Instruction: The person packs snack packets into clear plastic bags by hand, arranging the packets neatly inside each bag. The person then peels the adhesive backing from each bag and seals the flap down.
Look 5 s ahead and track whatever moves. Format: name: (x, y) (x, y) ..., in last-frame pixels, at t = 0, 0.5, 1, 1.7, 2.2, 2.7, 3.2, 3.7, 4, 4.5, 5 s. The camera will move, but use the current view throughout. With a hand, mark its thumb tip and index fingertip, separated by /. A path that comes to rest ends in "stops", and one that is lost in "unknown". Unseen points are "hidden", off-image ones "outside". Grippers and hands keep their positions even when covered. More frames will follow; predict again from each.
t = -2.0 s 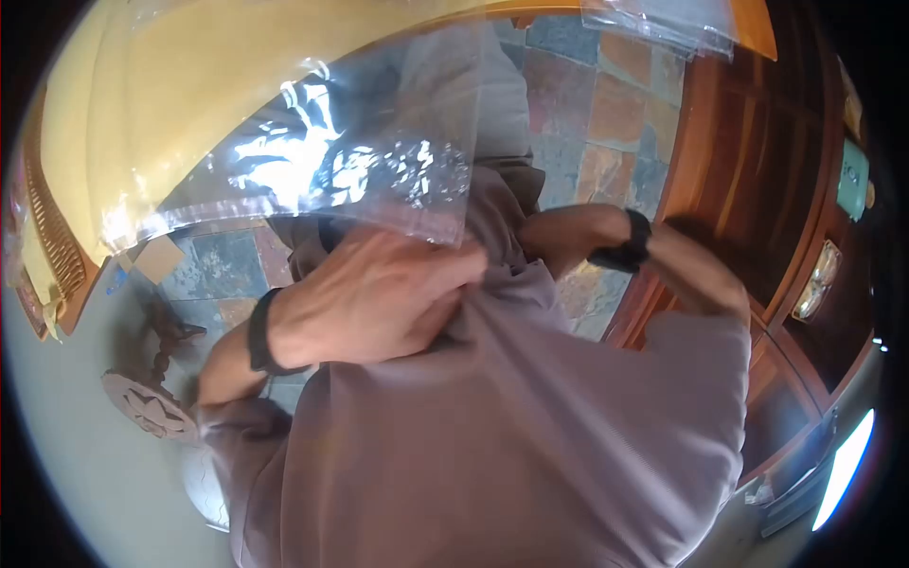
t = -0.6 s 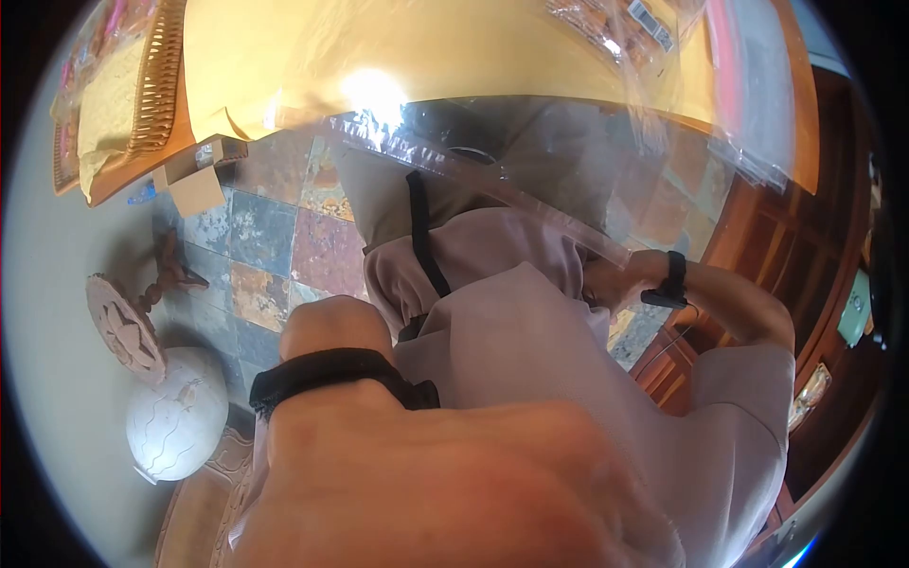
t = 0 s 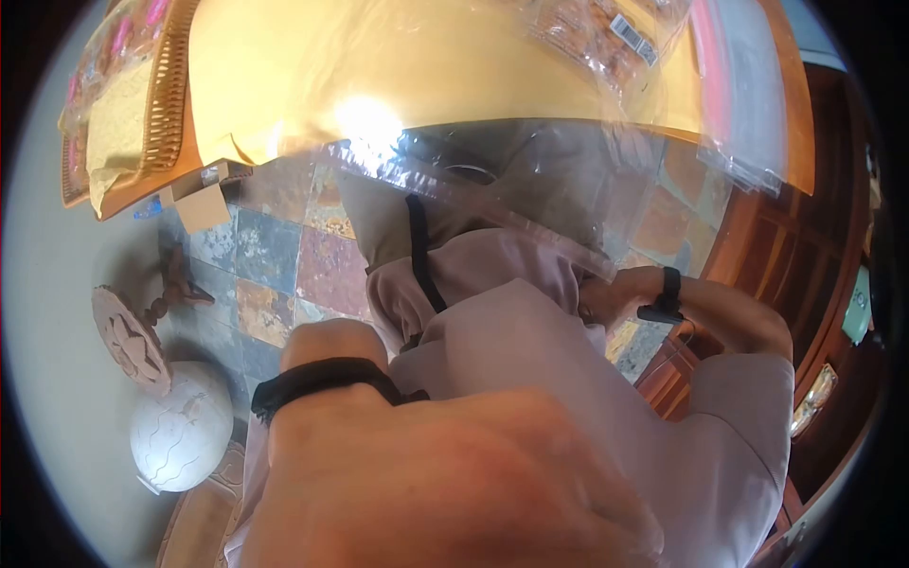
clear self-seal plastic bag: (511, 92) (511, 92) (511, 92) (511, 92) (503, 42) (498, 19) (538, 2) (515, 1) (443, 24) stops
pink-label snack packet: hidden (154, 12) (154, 12) (152, 12) (139, 16) (467, 253) outside outside stops
pink-label snack packet: (72, 159) (72, 159) (72, 159) (72, 159) (72, 159) (72, 159) (72, 159) (72, 159) (72, 159) (81, 154) (90, 148)
left hand: (526, 515)/(444, 457) (530, 553)/(450, 487) (322, 234)/(276, 241) (164, 7)/(153, 40) (117, 19)/(118, 35) (410, 278)/(427, 198) (520, 24)/outside (495, 7)/outside (184, 231)/(188, 210) (94, 136)/(77, 138) (71, 129)/(58, 133)
right hand: (593, 343)/(596, 330) (618, 333)/(603, 324) (612, 334)/(608, 306) (635, 259)/(675, 227) (567, 172)/(607, 158) (577, 118)/(625, 127) (575, 126)/(615, 128) (554, 160)/(601, 156) (656, 243)/(669, 223) (683, 248)/(683, 250) (639, 214)/(664, 219)

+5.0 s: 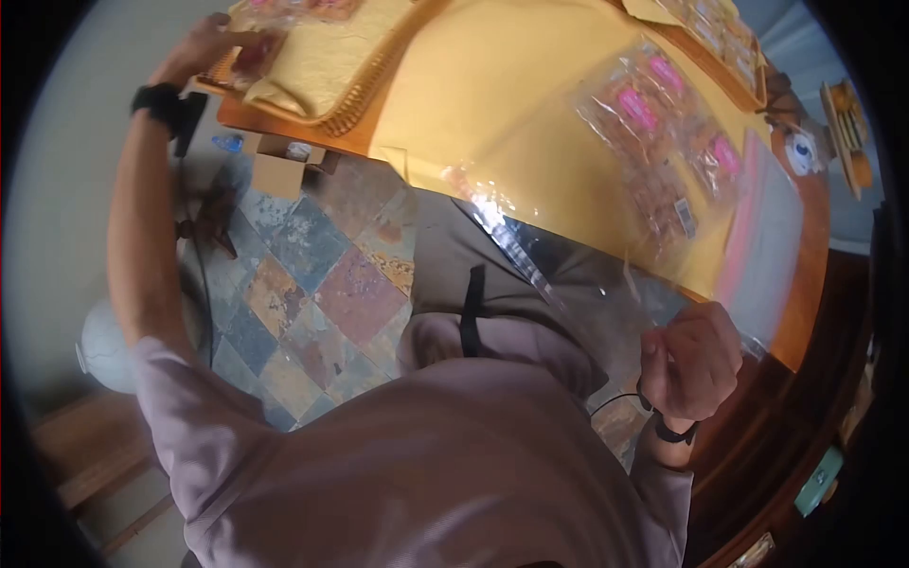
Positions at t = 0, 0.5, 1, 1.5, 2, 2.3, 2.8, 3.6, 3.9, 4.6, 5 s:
clear self-seal plastic bag: (604, 192) (604, 192) (621, 194) (654, 212) (656, 207) (660, 201) (667, 202) (650, 201) (632, 209) (612, 221) (612, 221)
pink-label snack packet: (253, 57) (252, 31) (526, 306) (674, 216) (677, 213) (686, 202) (693, 193) (692, 208) stops
left hand: (249, 25)/(230, 16) (244, 39)/(243, 38) (537, 324)/(561, 277) (667, 236)/(670, 216) (665, 246)/(647, 244) (684, 224)/(667, 250) (696, 229)/(682, 253) (632, 234)/(621, 179) (574, 294)/(596, 254) (664, 406)/(672, 375) (661, 479)/(668, 421)
right hand: (651, 326)/(664, 335) (635, 312)/(664, 308) (629, 288)/(651, 314) (648, 304)/(662, 325) (629, 305)/(643, 322) (620, 306)/(634, 318) (621, 316)/(645, 340) (611, 320)/(632, 332) (615, 358)/(638, 364) (603, 278)/(604, 276) (603, 271)/(602, 268)

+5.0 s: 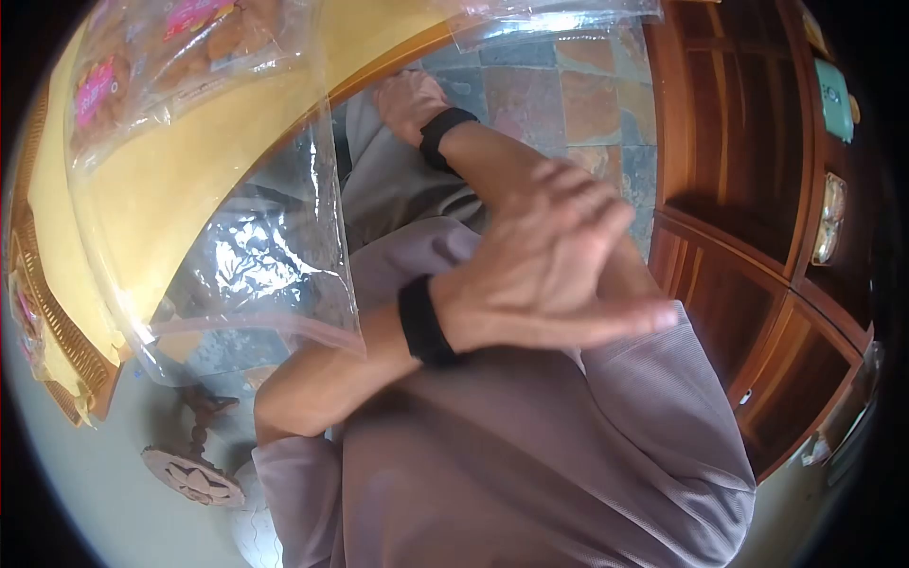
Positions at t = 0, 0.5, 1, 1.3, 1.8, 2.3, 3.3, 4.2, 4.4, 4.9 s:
left hand: (656, 316)/(608, 201) (650, 499)/(709, 355) (636, 372)/(635, 239) (577, 473)/(629, 343) (484, 256)/(524, 201) (464, 162)/(474, 101) (456, 180)/(480, 122) (496, 272)/(554, 210) (487, 199)/(507, 147) (417, 127)/(446, 81)
right hand: (395, 103)/(395, 99) (411, 69)/(409, 68) (412, 69)/(414, 67) (423, 69)/(425, 66) (415, 64)/(420, 61) (419, 69)/(423, 62) (412, 75)/(413, 70) (420, 71)/(421, 68) (414, 72)/(417, 71) (389, 79)/(395, 76)

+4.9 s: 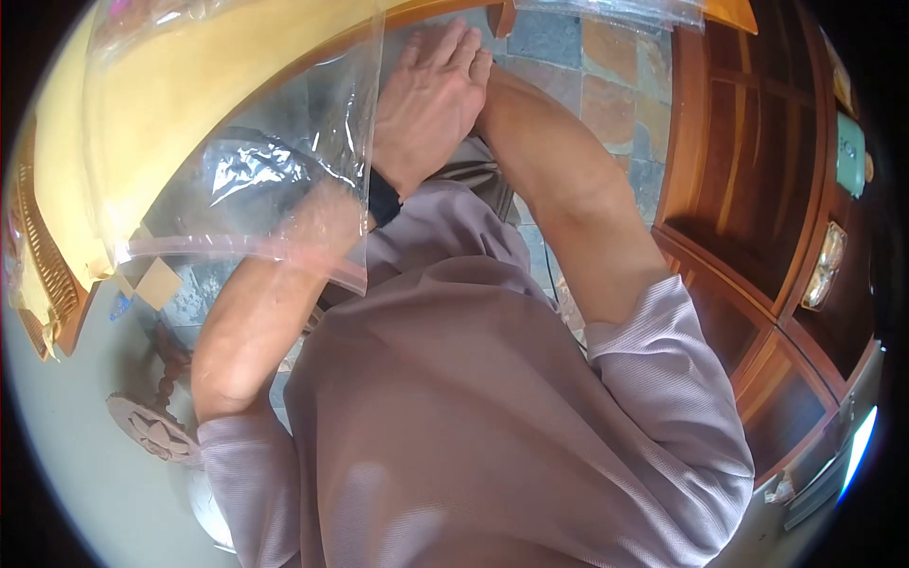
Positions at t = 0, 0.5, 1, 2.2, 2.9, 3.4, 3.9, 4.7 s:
left hand: (446, 87)/(482, 48) (664, 352)/(659, 267) (635, 194)/(598, 113) (506, 175)/(503, 76) unknown
right hand: (419, 45)/(425, 44) (443, 48)/(444, 48) (459, 42)/(457, 42) (406, 20)/(400, 17) (411, 62)/(412, 48) (397, 86)/(381, 74) (401, 87)/(384, 76) (431, 60)/(426, 50)

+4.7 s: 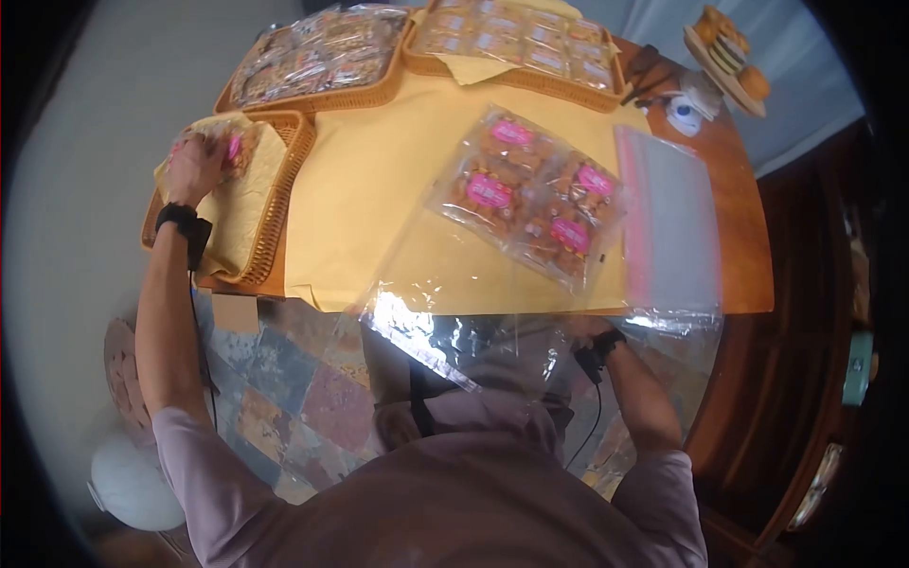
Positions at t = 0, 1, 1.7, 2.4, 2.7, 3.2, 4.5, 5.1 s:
clear self-seal plastic bag: (490, 256) (491, 266) (498, 265) stops
pink-label snack packet: (203, 148) (467, 367) (531, 299) (509, 301) stops
left hand: (223, 141)/(208, 147) (444, 423)/(470, 352) (512, 330)/(532, 290) (299, 334)/(302, 318) (233, 279)/(228, 261) (191, 202)/(190, 199) (245, 164)/(236, 177) (235, 165)/(203, 152)
right hand: (550, 312)/(548, 302) (531, 353)/(521, 319) unknown

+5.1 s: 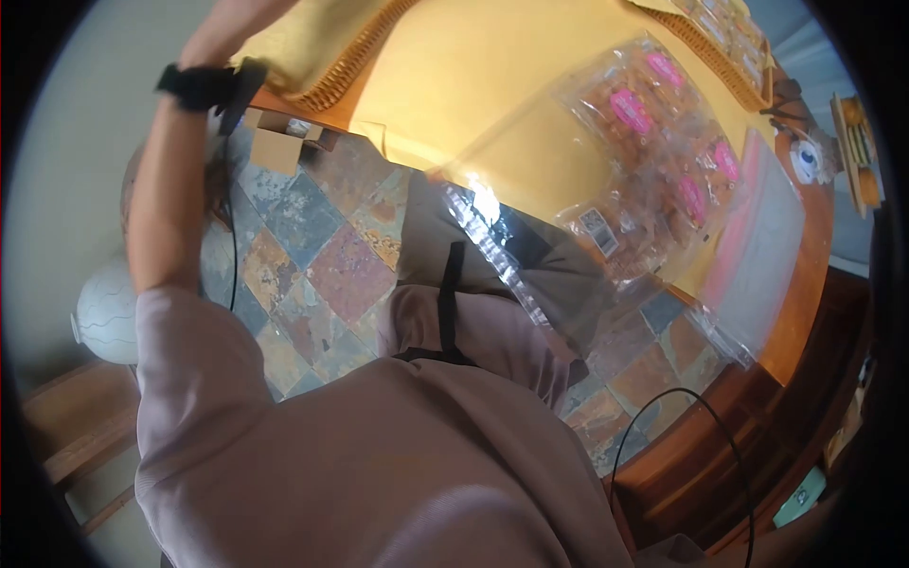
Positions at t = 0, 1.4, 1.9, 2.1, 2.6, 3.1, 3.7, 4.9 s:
clear self-seal plastic bag: (596, 185) (596, 185) (600, 189) (593, 188) (598, 188) (599, 179) (629, 152) (532, 149)
pink-label snack packet: hidden (491, 228) (532, 211) (537, 207) (564, 168) (572, 155) (603, 117) (516, 104)
left hand: outside (468, 274)/(477, 200) (523, 270)/(508, 225) (511, 268)/(509, 225) (557, 228)/(538, 232) (570, 261)/(587, 215) (624, 227)/(638, 167) (482, 215)/(469, 204)

